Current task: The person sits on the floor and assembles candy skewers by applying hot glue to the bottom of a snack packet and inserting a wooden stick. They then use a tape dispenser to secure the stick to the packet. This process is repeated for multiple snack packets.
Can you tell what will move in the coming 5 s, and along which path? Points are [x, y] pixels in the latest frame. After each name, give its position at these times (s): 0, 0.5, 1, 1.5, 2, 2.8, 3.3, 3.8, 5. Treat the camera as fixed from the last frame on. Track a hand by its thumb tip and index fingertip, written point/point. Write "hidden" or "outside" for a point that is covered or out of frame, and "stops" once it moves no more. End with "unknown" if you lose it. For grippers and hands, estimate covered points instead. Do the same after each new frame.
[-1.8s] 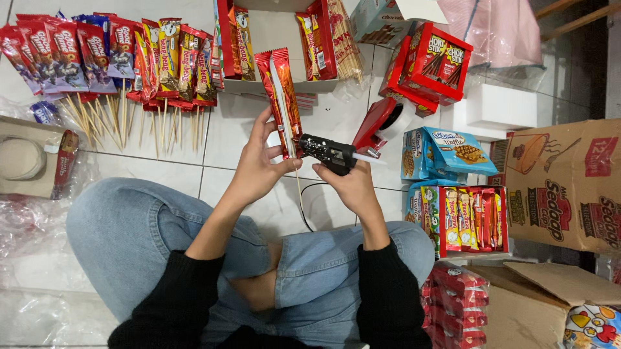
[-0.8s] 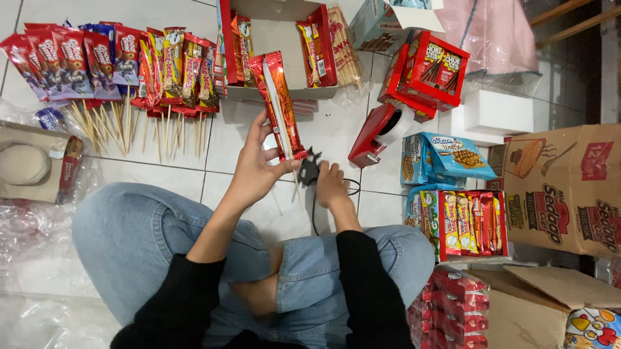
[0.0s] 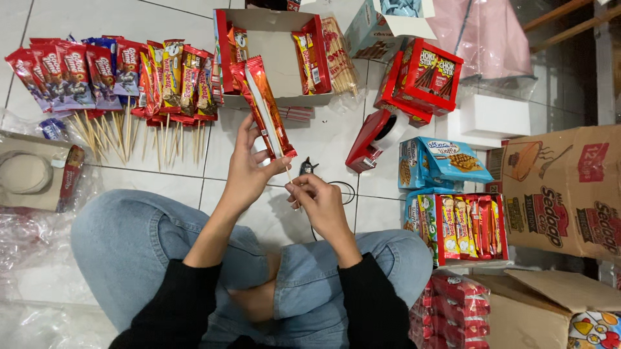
red and yellow snack packet: [265, 108] [262, 112] [256, 117] [260, 129] [255, 132] [270, 132] [270, 132] [269, 128] [287, 147]
wooden skewer: [290, 179] [289, 180] [287, 182] [299, 186] [301, 194] [303, 207] [271, 209] [274, 204] [281, 224]
left hand: [289, 162]/[252, 114] [257, 139]/[252, 119] [266, 138]/[256, 122] [281, 148]/[270, 132] [276, 145]/[262, 132] [290, 152]/[278, 135] [282, 160]/[266, 124] [278, 151]/[265, 127] [296, 169]/[284, 145]
right hand: [289, 188]/[290, 188] [289, 190]/[289, 191] [290, 194]/[288, 194] [273, 189]/[307, 152] [286, 170]/[292, 171] [283, 177]/[298, 162] [293, 177]/[286, 203] [372, 156]/[369, 161] [348, 159]/[350, 160]

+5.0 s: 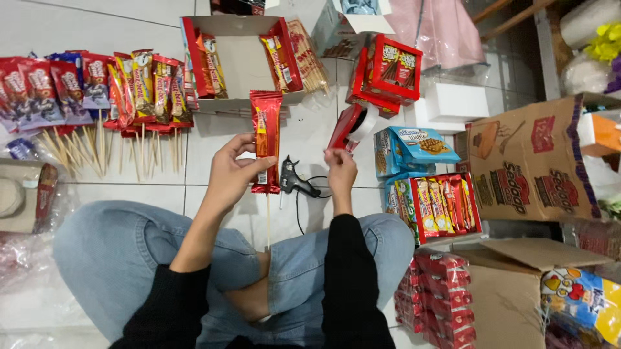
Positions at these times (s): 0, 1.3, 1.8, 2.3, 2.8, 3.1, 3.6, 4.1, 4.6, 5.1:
red and yellow snack packet: [266, 142] [286, 165] [285, 162] [276, 148] [274, 146] [272, 144] [275, 141] [277, 143] [281, 149] [283, 151]
wooden skewer: [268, 215] [258, 240] [260, 232] [265, 220] [264, 219] [265, 217] [272, 215] [272, 217] [270, 222] [271, 224]
left hand: [276, 161]/[263, 140] [288, 181]/[285, 162] [285, 180]/[279, 157] [280, 170]/[263, 134] [279, 168]/[260, 135] [278, 165]/[257, 132] [279, 168]/[274, 136] [281, 177]/[278, 135] [283, 181]/[283, 141] [283, 183]/[281, 138]
right hand: [326, 151]/[328, 152] [293, 155]/[339, 100] [283, 149]/[339, 102] [357, 149]/[356, 154] [350, 150]/[348, 155] [343, 158]/[338, 159] [340, 159]/[342, 161] [318, 147]/[315, 141] [282, 161]/[278, 159] [283, 161]/[322, 111]

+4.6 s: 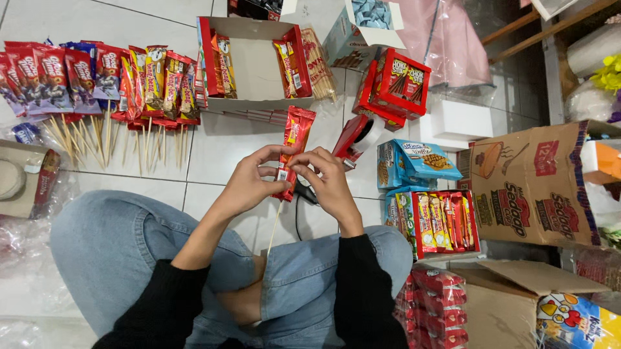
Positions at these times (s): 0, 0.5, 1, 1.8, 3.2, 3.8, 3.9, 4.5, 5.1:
left hand: [290, 185]/[294, 146] [291, 187]/[293, 143] [294, 190]/[299, 148] [293, 187]/[288, 131] [293, 192]/[290, 129] [292, 194]/[294, 137] stops
right hand: [291, 166]/[288, 163] [293, 166]/[336, 120] [284, 165]/[336, 121] [358, 163]/[359, 165] [307, 173]/[307, 166] [291, 181]/[290, 177] [293, 180]/[292, 177] [296, 182]/[294, 179] [286, 179]/[316, 131]

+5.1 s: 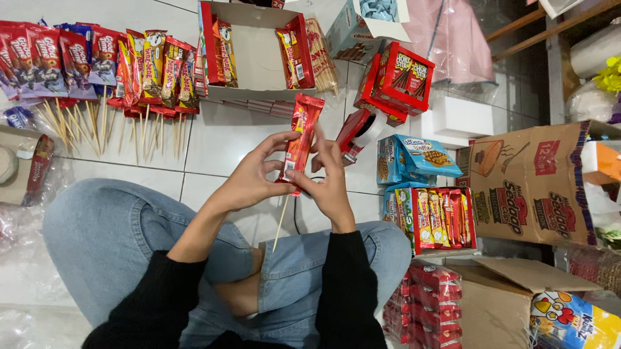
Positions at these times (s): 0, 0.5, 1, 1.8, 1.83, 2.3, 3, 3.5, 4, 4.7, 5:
red and yellow snack packet: [301, 143] [295, 133] [292, 134] [139, 51] [150, 59] [166, 62] stops
wooden skewer: [281, 219] [284, 216] [279, 203] hidden hidden hidden hidden hidden hidden hidden hidden
red and yellow snack packet: [226, 53] [226, 53] [226, 53] [226, 53] [226, 53] [226, 53] [226, 53] [226, 53] [226, 53] [232, 42] [266, 75]
left hand: [295, 189]/[297, 129] [297, 185]/[291, 118] [291, 183]/[286, 131] [154, 67]/[137, 63] [154, 69]/[139, 64] [166, 76]/[146, 57] [213, 109]/[203, 88] [219, 126]/[214, 106] [187, 84]/[194, 70] [155, 70]/[162, 54] [204, 88]/[207, 65]
right hand: [287, 172]/[319, 124] [303, 159]/[336, 118] [352, 148]/[329, 119] [372, 149]/[334, 123] [372, 150]/[335, 124] [373, 149]/[334, 127] [367, 149]/[332, 129] [354, 148]/[322, 134] [261, 63]/[261, 53] [229, 65]/[238, 57] [264, 93]/[264, 77]

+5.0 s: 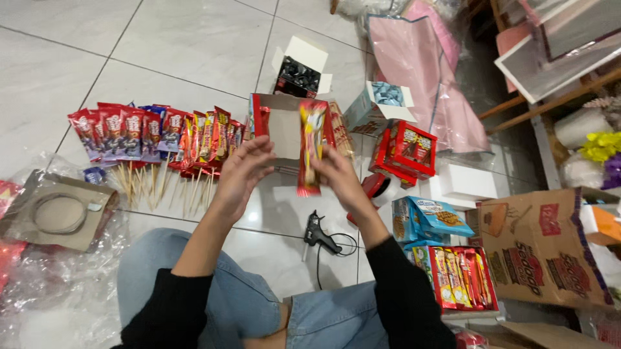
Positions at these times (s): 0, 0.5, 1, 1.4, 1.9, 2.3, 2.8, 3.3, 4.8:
red and yellow snack packet: [311, 147] [315, 194] [320, 194] [317, 200] [301, 194] [301, 190] [281, 171] [287, 168] [283, 160]
wooden skewer: hidden hidden hidden hidden hidden hidden hidden [354, 158] [315, 224]
left hand: [266, 156]/[267, 140] [325, 204]/[313, 174] [328, 202]/[323, 177] [322, 193]/[328, 190] [296, 180]/[307, 181] [290, 174]/[290, 175] [294, 177]/[262, 168] [314, 196]/[283, 161] [301, 185]/[276, 154]
right hand: [309, 160]/[308, 148] [327, 210]/[321, 198] [319, 212]/[328, 194] [321, 223]/[325, 191] [317, 212]/[309, 201] [317, 207]/[319, 218] [308, 206]/[308, 204] [360, 163]/[357, 162] [330, 252]/[325, 259]

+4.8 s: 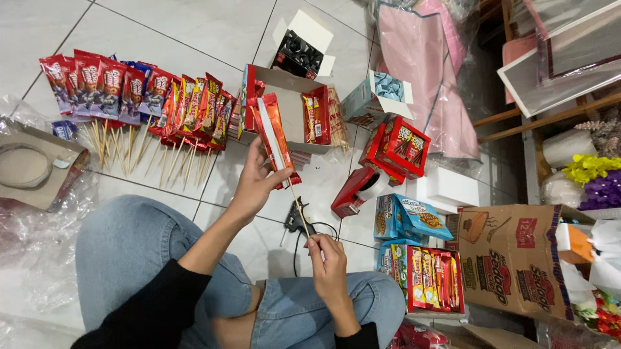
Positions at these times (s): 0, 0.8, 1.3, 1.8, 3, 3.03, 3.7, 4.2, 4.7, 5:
black hot glue gun: [296, 218] [300, 221] [335, 180] [341, 191] [336, 195] [336, 195] [332, 198] [327, 198] stops
red and yellow snack packet: [274, 141] [287, 149] [287, 152] [308, 172] [304, 170] [304, 171] [290, 157] [287, 153] [289, 151] [287, 148]
wooden skewer: [300, 211] [293, 223] [292, 222] [289, 235] [294, 239] [294, 239] [304, 226] [304, 217] [303, 216] [299, 215]
left hand: [290, 169]/[267, 133] [295, 178]/[280, 142] [294, 181]/[280, 145] [305, 201]/[302, 162] [307, 199]/[299, 160] [306, 199]/[299, 160] [301, 184]/[282, 150] [300, 192]/[280, 147] [299, 200]/[281, 147] [296, 198]/[278, 143]
right hand: [311, 242]/[305, 248] [314, 240]/[318, 219] [330, 203]/[339, 176] [333, 216]/[326, 206] [329, 214]/[333, 226] [329, 215]/[333, 226] [304, 222]/[315, 204] [299, 216]/[310, 205] [297, 214]/[308, 205] [309, 212]/[315, 211]

